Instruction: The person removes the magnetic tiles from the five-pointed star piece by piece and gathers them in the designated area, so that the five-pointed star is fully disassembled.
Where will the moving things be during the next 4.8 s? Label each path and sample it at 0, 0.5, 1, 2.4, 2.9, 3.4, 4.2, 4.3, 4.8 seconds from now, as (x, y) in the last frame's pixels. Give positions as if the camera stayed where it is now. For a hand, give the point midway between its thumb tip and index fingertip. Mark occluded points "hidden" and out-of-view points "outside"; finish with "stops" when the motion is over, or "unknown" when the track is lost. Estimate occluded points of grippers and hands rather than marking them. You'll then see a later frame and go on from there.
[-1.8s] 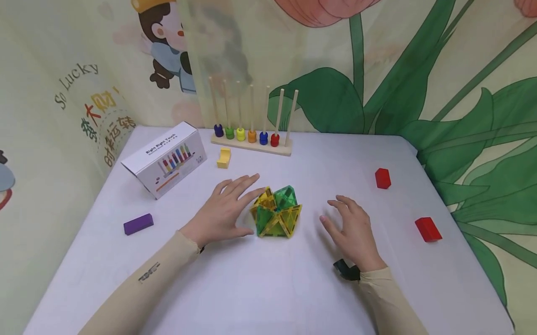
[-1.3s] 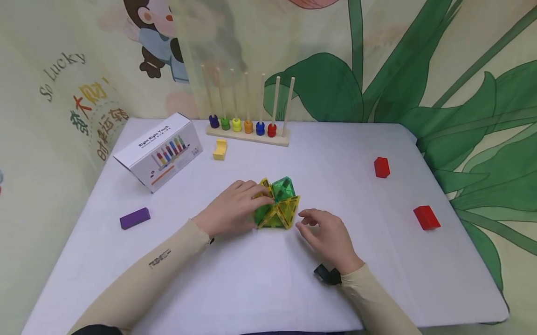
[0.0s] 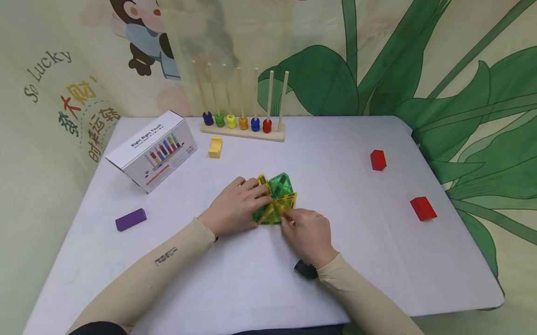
yellow triangular magnetic tile: (279, 213) (285, 218) (334, 208) (346, 199) stops
yellow triangular magnetic tile: (268, 214) (268, 214) (268, 214) (269, 214) (261, 267) (242, 279) stops
right hand: (282, 219) (291, 225) (343, 216) (282, 223) (272, 264) (260, 246) (271, 211) (271, 211) (279, 225)

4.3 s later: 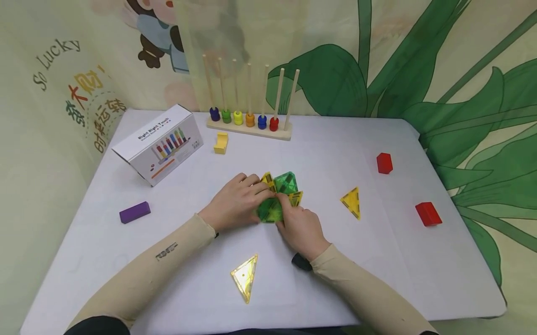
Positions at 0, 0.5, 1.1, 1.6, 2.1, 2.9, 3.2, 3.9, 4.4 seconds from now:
green and yellow magnetic tile star: (281, 194) (281, 193) (282, 192) (282, 193) (280, 193) (279, 192) (278, 187) (270, 178) (266, 175)
light green triangular magnetic tile: (274, 212) (280, 221) (337, 239) (345, 241) stops
green triangular magnetic tile: (263, 209) (263, 209) (263, 209) (263, 209) (263, 209) (266, 203) (269, 200) (275, 189) (274, 186)
left hand: (266, 206) (266, 207) (268, 206) (267, 206) (258, 187) (262, 187) (259, 187) (252, 189) (251, 188)
right hand: (276, 210) (283, 225) (342, 234) (327, 222) (305, 221) (262, 223) (268, 220) (281, 207) (281, 199)

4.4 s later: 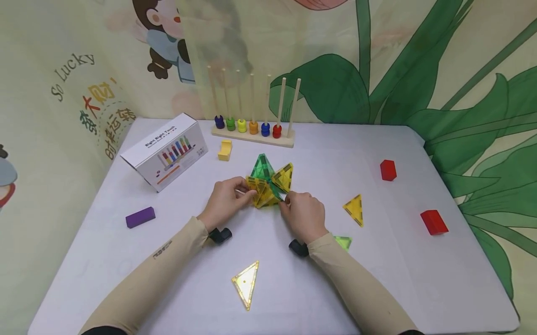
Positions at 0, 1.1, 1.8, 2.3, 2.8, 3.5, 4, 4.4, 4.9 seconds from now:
green triangular magnetic tile: (275, 191) (278, 192) (281, 192) (312, 186) (328, 169) stops
left hand: (253, 193) (263, 195) (264, 196) (264, 197) stops
right hand: (283, 205) (280, 201) (285, 203) (319, 204) (335, 187) (295, 195) (274, 196) stops

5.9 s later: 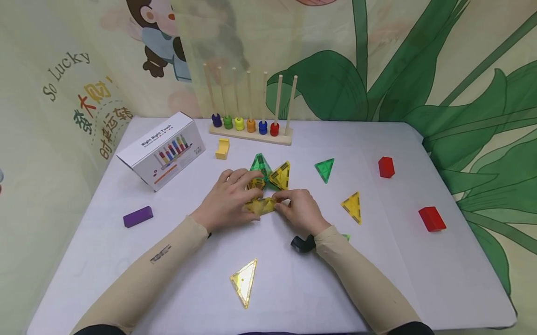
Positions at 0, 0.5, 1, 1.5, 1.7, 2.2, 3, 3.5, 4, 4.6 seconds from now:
green and yellow magnetic tile star: (268, 174) (268, 174) (268, 174) (268, 174) (268, 174) (268, 174) (267, 177) (258, 174) stops
yellow triangular magnetic tile: (264, 206) (261, 219) (274, 216) (308, 212) (313, 212) (315, 212) (320, 208) stops
yellow triangular magnetic tile: (253, 207) (243, 212) (234, 209) (212, 238) (203, 246) stops
left hand: (258, 208) (254, 213) (237, 206) (217, 235) (210, 242) (223, 197) (251, 174) (243, 181) (240, 188) (244, 186)
right hand: (271, 204) (267, 215) (278, 214) (311, 207) (317, 207) (311, 204) (253, 210) (265, 201) (268, 195) (266, 193)

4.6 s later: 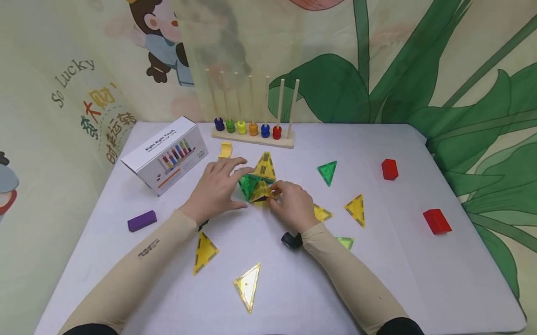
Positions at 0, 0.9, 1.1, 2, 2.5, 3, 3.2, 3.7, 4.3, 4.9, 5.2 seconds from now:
yellow triangular magnetic tile: (262, 192) (278, 189) (284, 185) (301, 172) stops
left hand: (247, 189) (258, 193) (257, 194) (257, 193) (257, 195) (257, 195) (255, 194) (250, 188) (250, 188) (254, 192) (256, 195)
right hand: (269, 196) (279, 197) (285, 195) (270, 190) (264, 193) stops

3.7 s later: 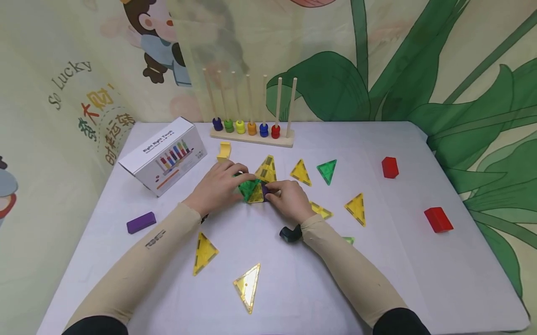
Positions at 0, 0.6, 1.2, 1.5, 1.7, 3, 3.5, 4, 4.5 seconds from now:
purple triangular magnetic tile: (265, 191) (264, 192) (265, 193) (265, 193) (265, 194) (268, 192) (270, 194) (271, 202) (265, 210)
yellow triangular magnetic tile: (256, 195) (256, 195) (256, 195) (256, 195) (256, 198) (266, 205) (265, 206) (261, 207) (251, 203)
left hand: (248, 188) (248, 188) (253, 192) (254, 195) (255, 196) (259, 199) (260, 200) (262, 204) (255, 202)
right hand: (263, 193) (263, 193) (263, 193) (263, 193) (263, 193) (264, 197) (266, 198) (268, 205) (270, 209)

